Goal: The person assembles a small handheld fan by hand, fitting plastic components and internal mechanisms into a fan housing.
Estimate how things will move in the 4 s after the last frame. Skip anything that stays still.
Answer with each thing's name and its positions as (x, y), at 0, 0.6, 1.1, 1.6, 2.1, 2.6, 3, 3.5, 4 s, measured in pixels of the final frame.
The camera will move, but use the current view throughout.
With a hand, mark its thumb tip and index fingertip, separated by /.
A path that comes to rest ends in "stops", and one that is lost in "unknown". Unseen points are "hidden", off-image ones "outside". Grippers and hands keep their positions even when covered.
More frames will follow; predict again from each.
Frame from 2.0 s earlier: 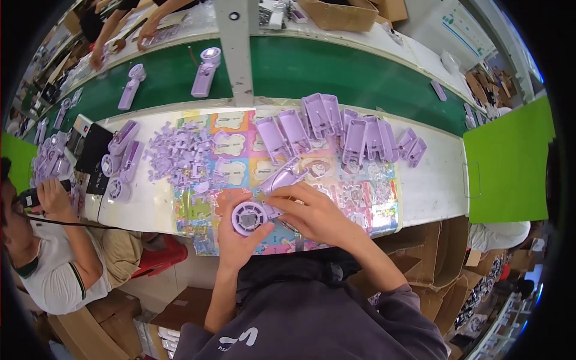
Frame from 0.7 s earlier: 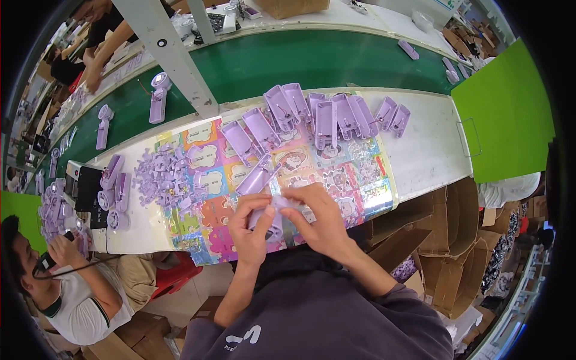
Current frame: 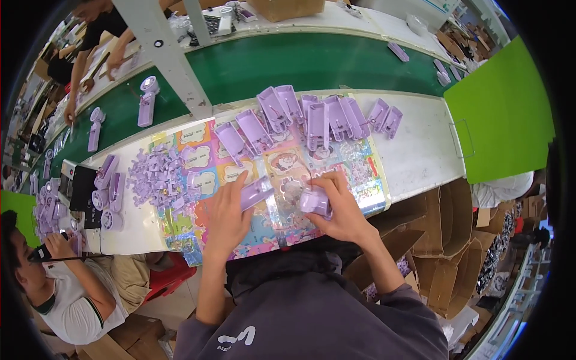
round purple fan head: (315, 202) (288, 200) (288, 197) (258, 82) (231, 56) (239, 46) stops
purple fan handle shell: (255, 193) (258, 209) (254, 206) (232, 114) (227, 85) (233, 73) stops
purple fan handle shell: (398, 51) (398, 51) (398, 51) (398, 51) (398, 51) (398, 51) (398, 51) (398, 51) (369, 45)
left hand: (250, 205)/(243, 172) (259, 222)/(258, 193) (266, 210)/(262, 190) (241, 112)/(234, 109) (230, 71)/(218, 75) (229, 115)/(224, 99) (218, 150)/(214, 140) (232, 153)/(218, 146) (235, 156)/(224, 149)
right hand: (309, 215)/(310, 181) (296, 214)/(277, 187) (301, 207)/(272, 186) (316, 179)/(318, 168) (310, 180)/(316, 179) (313, 180)/(317, 177) (309, 188)/(313, 183) (371, 66)/(373, 55) (377, 63)/(379, 61)

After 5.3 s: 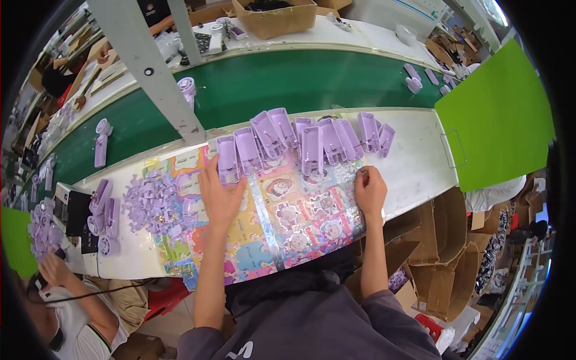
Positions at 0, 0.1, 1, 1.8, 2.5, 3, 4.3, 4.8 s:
purple fan handle shell: (228, 158) (227, 159) (236, 200) (245, 213) (244, 211) (245, 211) (234, 210) (240, 209)
left hand: (241, 179)/(216, 156) (241, 179)/(216, 157) (255, 226)/(242, 210) (267, 229)/(248, 218) (265, 225)/(246, 215) (265, 227)/(247, 216) (260, 228)/(242, 214) (212, 251)/(199, 245)
right hand: (359, 173)/(361, 172) (359, 173)/(361, 173) (360, 172)/(361, 171) (362, 172)/(363, 170) (189, 231)/(189, 226) (186, 232)/(186, 228) (308, 199)/(312, 194) (309, 199)/(312, 193)

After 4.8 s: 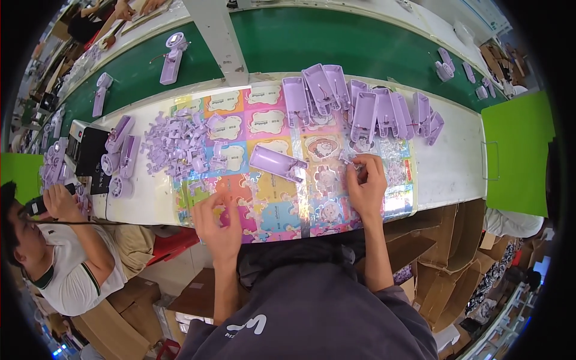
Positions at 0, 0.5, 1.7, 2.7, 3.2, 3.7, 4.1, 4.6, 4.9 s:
left hand: (236, 203)/(224, 194) (223, 200)/(220, 197) (169, 190)/(167, 184) (164, 192)/(160, 191) (167, 186)/(165, 184) (145, 106)/(145, 104) (119, 144)/(118, 137) (147, 175)/(143, 175) (154, 170)/(152, 177)

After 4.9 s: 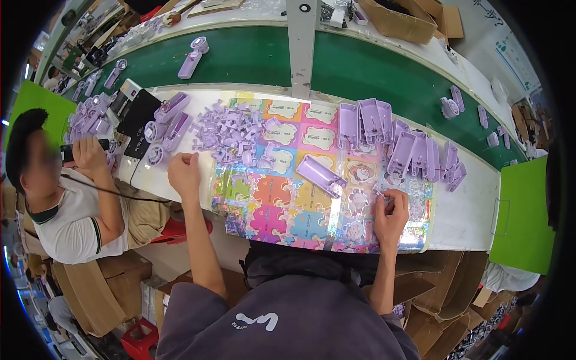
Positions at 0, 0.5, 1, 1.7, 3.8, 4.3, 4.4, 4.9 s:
small purple plastic hinge piece: (379, 192) (379, 190) (379, 191) (376, 191) (394, 185) (360, 216) (358, 215) (358, 237)
round purple fan head: (449, 108) (449, 108) (449, 108) (449, 108) (392, 207) (357, 221) (359, 222) (352, 237)
left hand: (195, 152)/(190, 158) (173, 155)/(171, 158) (177, 157)/(176, 156) (186, 131)/(185, 133) (351, 206)/(363, 201) (339, 233)/(367, 210) (340, 234)/(367, 216) (351, 238)/(353, 227)
right hand: (381, 198)/(385, 194) (381, 198)/(385, 194) (381, 197)/(385, 193) (379, 197)/(385, 193) (400, 198)/(398, 187) (355, 222)/(361, 208) (354, 223)/(359, 209) (352, 245)/(359, 227)

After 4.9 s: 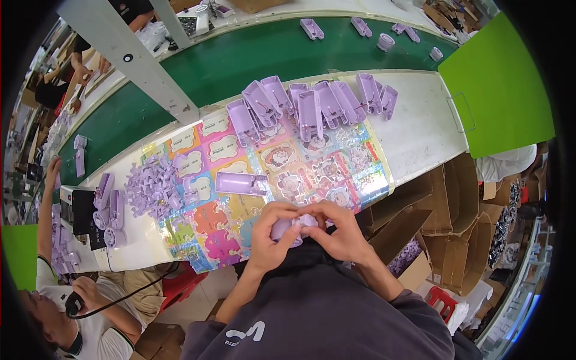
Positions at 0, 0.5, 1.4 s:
small purple plastic hinge piece: (305, 220) (287, 207) (284, 184)
round purple fan head: (288, 229) (275, 224) (302, 186)
left hand: (298, 226)/(295, 215) (275, 215)/(271, 208) (260, 198)/(251, 177)
right hand: (304, 230)/(301, 211) (295, 224)/(298, 200) (296, 200)/(303, 167)

